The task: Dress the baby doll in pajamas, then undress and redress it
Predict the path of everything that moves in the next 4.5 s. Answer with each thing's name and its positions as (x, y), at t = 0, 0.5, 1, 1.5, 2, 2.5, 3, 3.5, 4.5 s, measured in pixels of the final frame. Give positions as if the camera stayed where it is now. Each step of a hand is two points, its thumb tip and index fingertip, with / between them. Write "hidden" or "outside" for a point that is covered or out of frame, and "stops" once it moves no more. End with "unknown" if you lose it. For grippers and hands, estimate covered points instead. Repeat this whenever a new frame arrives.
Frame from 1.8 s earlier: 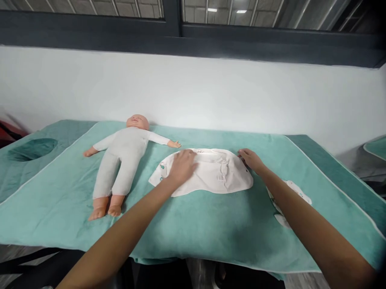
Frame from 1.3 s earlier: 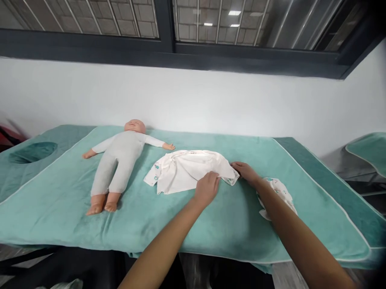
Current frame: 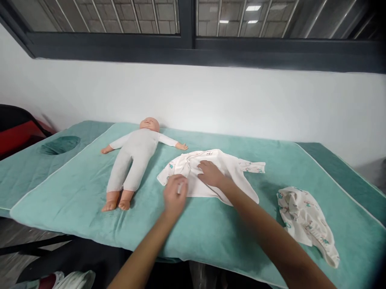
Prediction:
left hand: (185, 181)/(189, 181) (157, 153)/(157, 148) (190, 196)/(192, 194) (192, 200)/(194, 197) (202, 163)/(197, 153) (200, 162)/(197, 154) (200, 160)/(196, 153) (199, 160)/(196, 153) (195, 163)/(198, 158)
right hand: (200, 173)/(197, 167) (187, 170)/(187, 158) (199, 161)/(200, 157) (203, 162)/(203, 155) (218, 162)/(219, 155) (215, 157)/(220, 150) (215, 158)/(221, 149) (215, 158)/(220, 154) (255, 157)/(258, 155)

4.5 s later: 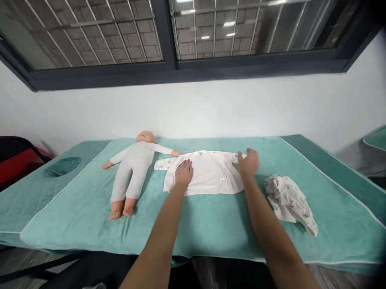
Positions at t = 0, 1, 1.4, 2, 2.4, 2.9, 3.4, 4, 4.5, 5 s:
white printed pajama top: (206, 172) (207, 173) (207, 173) (206, 173) (201, 173) (198, 173) (195, 173) stops
baby doll: (137, 158) (137, 158) (137, 158) (137, 158) (137, 158) (137, 158) (137, 158) (134, 157) (195, 164) (210, 171)
left hand: (189, 167)/(192, 163) (188, 167)/(192, 163) (188, 167)/(192, 163) (189, 167)/(191, 162) (181, 166)/(177, 160) (177, 165)/(174, 161) (127, 167)/(126, 172) (124, 163)/(128, 164) (192, 172)/(190, 167) (177, 162)/(176, 160)
right hand: (240, 155)/(243, 153) (252, 155)/(254, 150) (227, 161)/(228, 156) (230, 158)/(230, 152) (201, 185)/(200, 174) (204, 184)/(200, 175) (153, 146)/(159, 143) (137, 138)/(136, 142) (192, 142)/(188, 147) (209, 146)/(215, 140)

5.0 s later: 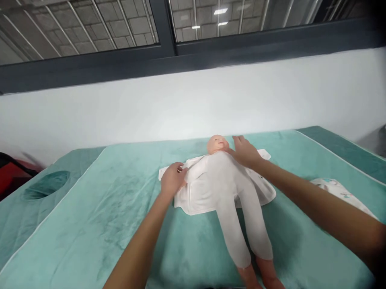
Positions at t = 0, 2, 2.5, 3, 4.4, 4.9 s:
white printed pajama top: (211, 183) (207, 184) (222, 178) (230, 178) (231, 176) (228, 170)
baby doll: (230, 178) (229, 177) (220, 176) (212, 174) (204, 173) (207, 178)
left hand: (188, 169)/(186, 167) (183, 167)/(182, 169) (196, 152)/(194, 153) (220, 151)/(221, 149) (231, 158)/(231, 154) (209, 152)/(213, 152)
right hand: (226, 148)/(231, 140) (242, 168)/(237, 171) unknown

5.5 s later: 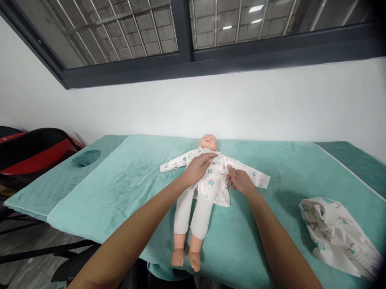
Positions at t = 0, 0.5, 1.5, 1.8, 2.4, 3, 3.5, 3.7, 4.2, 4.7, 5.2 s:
white printed pajama top: (211, 175) (208, 166) (213, 162) stops
baby doll: (204, 177) (205, 171) (212, 169) stops
white printed pajama pants: (337, 235) (337, 235) (337, 235) (260, 207) outside hidden hidden hidden hidden outside (195, 274)
right hand: (227, 166)/(226, 181) (220, 170)/(219, 161) (338, 249)/(350, 254) (259, 182)/(268, 193) unknown

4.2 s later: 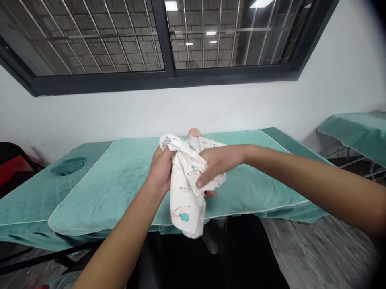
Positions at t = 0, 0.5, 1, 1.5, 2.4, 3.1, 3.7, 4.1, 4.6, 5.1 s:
white printed pajama pants: (187, 183) (195, 181) (202, 203) (205, 203) (211, 184) (212, 181) (205, 174) (202, 169) (197, 167) (198, 171)
left hand: (184, 144)/(184, 142) (194, 154)/(194, 146) (202, 190)/(204, 187) (209, 186)/(213, 184) (209, 173)/(209, 169) (213, 174)/(216, 164) (202, 159)/(201, 157) (190, 153)/(191, 154) (188, 153)/(190, 156) (190, 156)/(192, 159)
right hand: (196, 168)/(196, 170) (199, 171)/(195, 171) (212, 186)/(212, 187) (215, 183)/(215, 182) (218, 164)/(215, 166) (220, 162)/(215, 163) (216, 153)/(214, 154) (214, 155)/(212, 153) (193, 158)/(194, 159) (200, 166)/(197, 165)

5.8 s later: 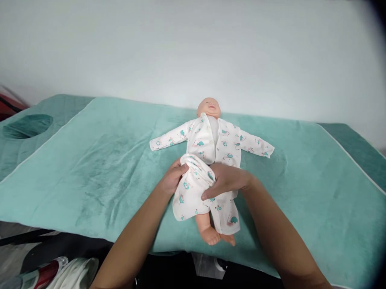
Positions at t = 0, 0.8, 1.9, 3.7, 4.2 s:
white printed pajama top: (212, 141) (212, 141) (212, 141) (218, 149) (225, 147)
white printed pajama pants: (200, 195) (212, 215) (207, 228) (198, 203) (198, 207)
left hand: (191, 165)/(195, 163) (216, 232)/(211, 210) (204, 264)/(194, 242) (158, 144)/(155, 143) (196, 178)/(192, 173)
right hand: (207, 199)/(200, 189) (210, 212)/(210, 203) (211, 226)/(205, 212) (269, 146)/(268, 146) (218, 181)/(222, 179)

